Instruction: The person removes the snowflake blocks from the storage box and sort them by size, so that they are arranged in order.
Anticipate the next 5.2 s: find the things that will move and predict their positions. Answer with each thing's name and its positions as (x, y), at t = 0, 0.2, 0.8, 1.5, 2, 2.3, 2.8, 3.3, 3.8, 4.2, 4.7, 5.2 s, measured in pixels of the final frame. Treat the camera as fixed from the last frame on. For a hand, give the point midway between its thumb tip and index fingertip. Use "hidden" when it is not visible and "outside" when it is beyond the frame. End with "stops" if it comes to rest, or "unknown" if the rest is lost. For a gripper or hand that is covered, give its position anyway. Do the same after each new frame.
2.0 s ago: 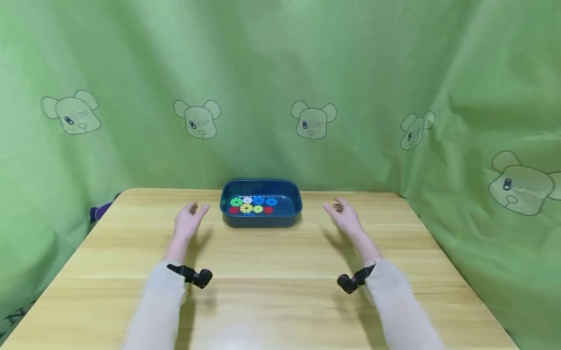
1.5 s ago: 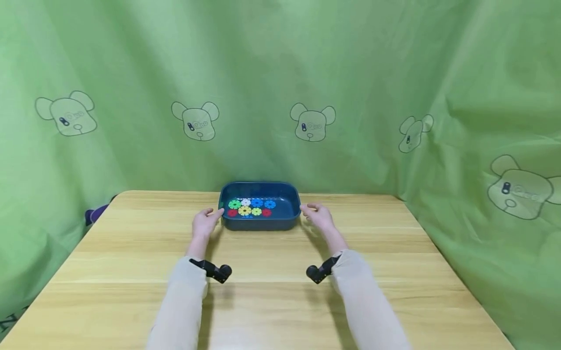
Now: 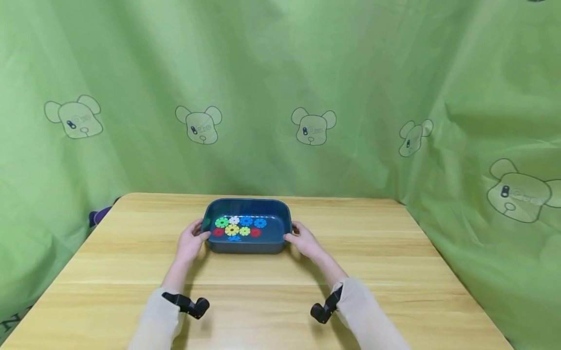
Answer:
dark blue storage box: (247, 226) (244, 229) (233, 243) (228, 253) stops
large blue snowflake block: (246, 221) (244, 224) (234, 236) (229, 245) stops
large blue snowflake block: (234, 238) (231, 241) (219, 259) (214, 269) stops
large yellow snowflake block: (232, 229) (229, 233) (218, 247) (213, 256) stops
large green snowflake block: (222, 223) (219, 225) (208, 237) (202, 246) stops
left hand: (222, 224) (218, 228) (204, 242) (197, 252) (197, 248) (200, 241) stops
right hand: (301, 228) (299, 231) (290, 243) unknown

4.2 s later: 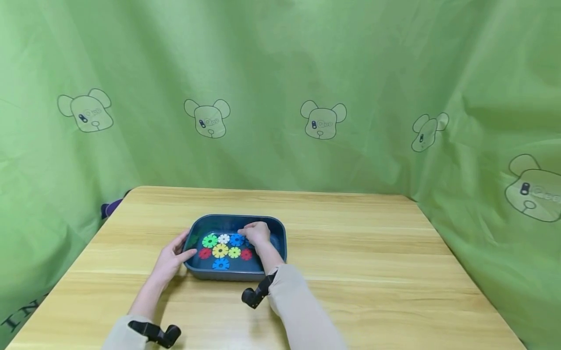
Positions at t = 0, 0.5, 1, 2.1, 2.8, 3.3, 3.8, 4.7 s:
large blue snowflake block: (237, 240) (237, 240) (236, 239) (235, 232) (271, 212) (305, 234) (305, 248) (302, 249)
right hand: (255, 229) (253, 235) (252, 238) (253, 227) (289, 209) (321, 228) (321, 243) (325, 240)

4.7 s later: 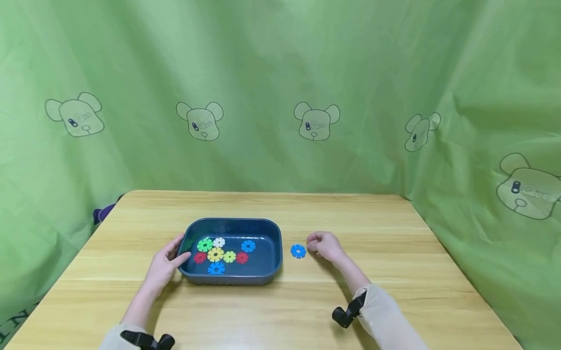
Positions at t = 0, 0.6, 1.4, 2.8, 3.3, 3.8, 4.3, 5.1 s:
large blue snowflake block: (216, 268) (216, 268) (216, 268) (216, 268) (217, 268) (218, 266) (229, 259) (275, 230)
right hand: (320, 242) (301, 220) (239, 235) (230, 267) (233, 266) (233, 259) (244, 251) (291, 224)

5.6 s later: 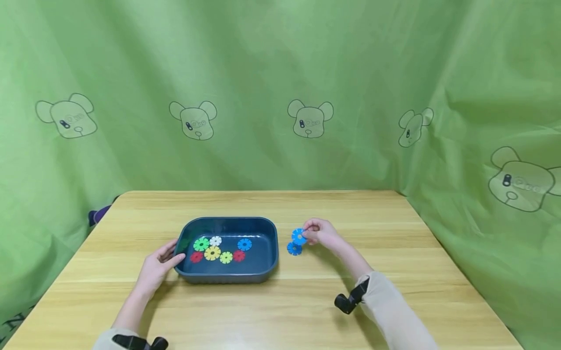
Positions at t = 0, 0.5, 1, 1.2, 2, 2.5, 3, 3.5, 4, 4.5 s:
large blue snowflake block: (300, 236) (313, 248) stops
right hand: (316, 232) (328, 241) (326, 243) (327, 243) (326, 236) (301, 220) (261, 217) (232, 230) (226, 235) (227, 243)

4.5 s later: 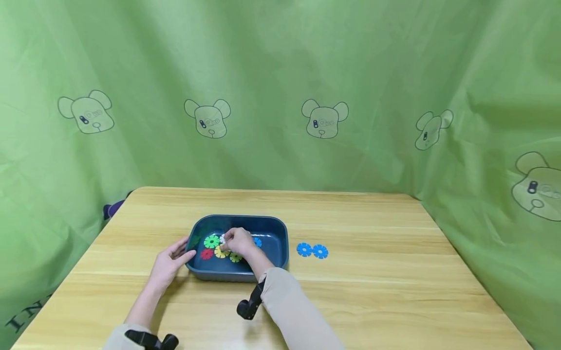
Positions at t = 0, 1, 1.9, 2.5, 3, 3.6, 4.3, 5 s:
large yellow snowflake block: (222, 251) (222, 252) (233, 242) (261, 231) (311, 236) (337, 248) (336, 252) (336, 254)
right hand: (237, 242) (237, 250) (249, 237) (278, 226) (327, 231) (354, 245) (354, 249) (350, 242)

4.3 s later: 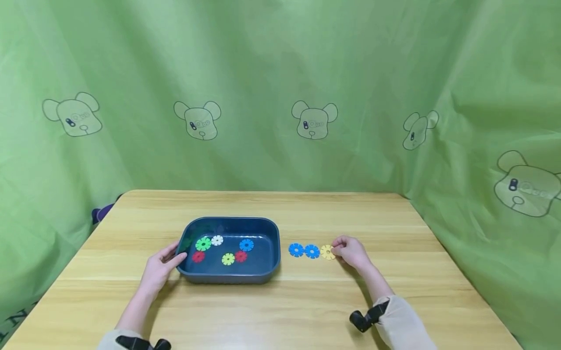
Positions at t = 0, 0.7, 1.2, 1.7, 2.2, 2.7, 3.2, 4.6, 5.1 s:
right hand: (345, 249) (341, 241) (321, 225) (287, 217) (253, 216) (227, 223) (216, 229) (218, 244) (219, 246)

